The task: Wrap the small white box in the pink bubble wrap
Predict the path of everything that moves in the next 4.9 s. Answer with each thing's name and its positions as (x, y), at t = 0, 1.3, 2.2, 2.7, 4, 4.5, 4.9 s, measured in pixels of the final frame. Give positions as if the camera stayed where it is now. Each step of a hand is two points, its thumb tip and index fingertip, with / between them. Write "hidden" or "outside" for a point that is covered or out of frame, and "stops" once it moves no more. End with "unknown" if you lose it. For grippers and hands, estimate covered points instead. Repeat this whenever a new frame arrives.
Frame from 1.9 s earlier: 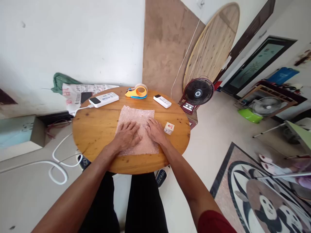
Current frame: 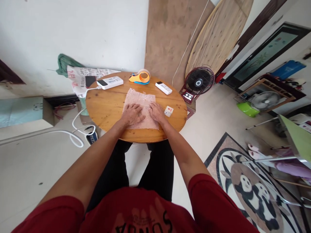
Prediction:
small white box: (169, 111) (169, 111) (169, 111) (167, 109) (144, 108) stops
left hand: (144, 116)/(143, 109) (144, 116)/(143, 108) (144, 116)/(143, 108) (144, 116)/(143, 108) (136, 111)/(135, 99) (134, 110)/(134, 101) (133, 110)/(135, 102)
right hand: (150, 108)/(149, 105) (152, 108)/(150, 106) (153, 109)/(149, 103) (163, 112)/(166, 102) (144, 114)/(144, 102) stops

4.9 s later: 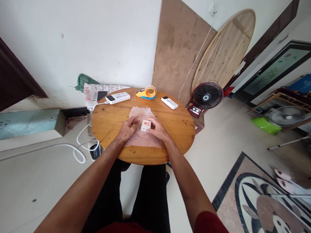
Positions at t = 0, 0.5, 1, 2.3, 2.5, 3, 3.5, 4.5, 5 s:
pink bubble wrap sheet: (143, 128) (143, 128) (143, 128) (149, 121) (147, 121) (147, 121) (147, 121) (143, 121) (143, 121)
left hand: (136, 126)/(139, 118) (136, 126)/(139, 118) (137, 126)/(140, 118) (144, 122)/(142, 122) (145, 122)/(142, 122) (148, 123)/(144, 123) (146, 123)/(144, 124) (133, 122)/(127, 122) (139, 124)/(134, 127)
right hand: (147, 131)/(146, 119) (147, 131)/(146, 119) (148, 132)/(146, 119) (161, 116)/(156, 113) (153, 123)/(153, 117) (155, 124)/(153, 120) (154, 123)/(152, 118) (148, 126)/(146, 125) (148, 126)/(146, 125)

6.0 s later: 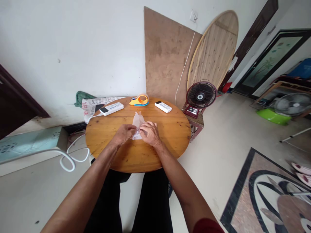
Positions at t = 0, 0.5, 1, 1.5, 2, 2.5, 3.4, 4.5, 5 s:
left hand: (136, 131)/(138, 133) (138, 131)/(139, 130) (139, 132)/(140, 130) (139, 132)/(140, 129) (139, 132)/(140, 130) (139, 132)/(140, 129) (139, 133)/(141, 130) (138, 135)/(139, 127) (137, 131)/(135, 124)
right hand: (140, 132)/(139, 130) (145, 128)/(143, 128) (145, 127)/(146, 128) (152, 123)/(149, 121) (149, 137)/(146, 128) (147, 131)/(152, 126) (140, 126)/(140, 124) (140, 133)/(136, 129) (139, 134)/(134, 123)

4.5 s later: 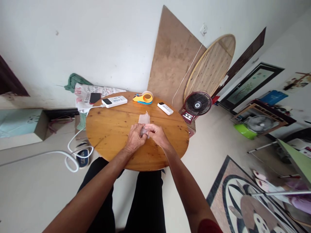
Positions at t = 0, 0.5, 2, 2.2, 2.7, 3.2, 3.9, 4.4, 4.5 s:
right hand: (147, 132)/(144, 127) (146, 133)/(143, 122) (149, 123)/(148, 123) (147, 124)/(146, 126) (149, 120)/(151, 121) (145, 118)/(148, 120) (147, 119)/(148, 119) (149, 128)/(146, 127) (148, 128)/(146, 128)

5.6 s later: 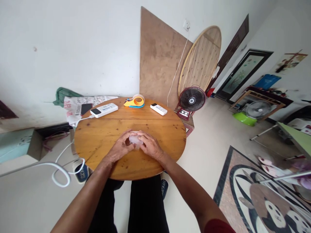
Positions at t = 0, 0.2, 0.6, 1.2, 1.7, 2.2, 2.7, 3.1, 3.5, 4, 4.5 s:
pink bubble wrap sheet: (135, 140) (136, 140) (138, 133) (139, 130) (139, 132) stops
left hand: (134, 144)/(137, 135) (134, 144)/(137, 133) (139, 132)/(137, 133) (141, 132)/(141, 126) (140, 131)/(139, 129) (140, 131)/(140, 128) (140, 131)/(139, 130) (140, 130)/(140, 127) (141, 131)/(140, 127) (141, 131)/(142, 126) (141, 133)/(143, 127)
right hand: (141, 143)/(136, 141) (141, 142)/(135, 140) (141, 132)/(140, 133) (141, 127)/(138, 127) (139, 132)/(138, 129) (139, 132)/(138, 131) (140, 131)/(138, 133) (140, 130)/(136, 130) (140, 130)/(138, 132) (140, 129)/(137, 129) (141, 128)/(140, 129)

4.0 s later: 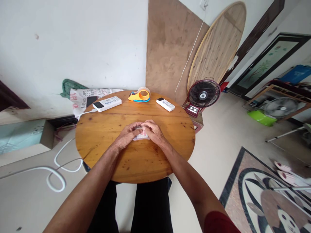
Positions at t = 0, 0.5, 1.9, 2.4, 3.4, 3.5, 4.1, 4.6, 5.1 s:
right hand: (144, 127)/(141, 126) (145, 126)/(144, 127) (145, 130)/(143, 133) (143, 133)/(142, 136) (144, 133)/(143, 135) (146, 129)/(146, 132) (146, 130)/(144, 125) stops

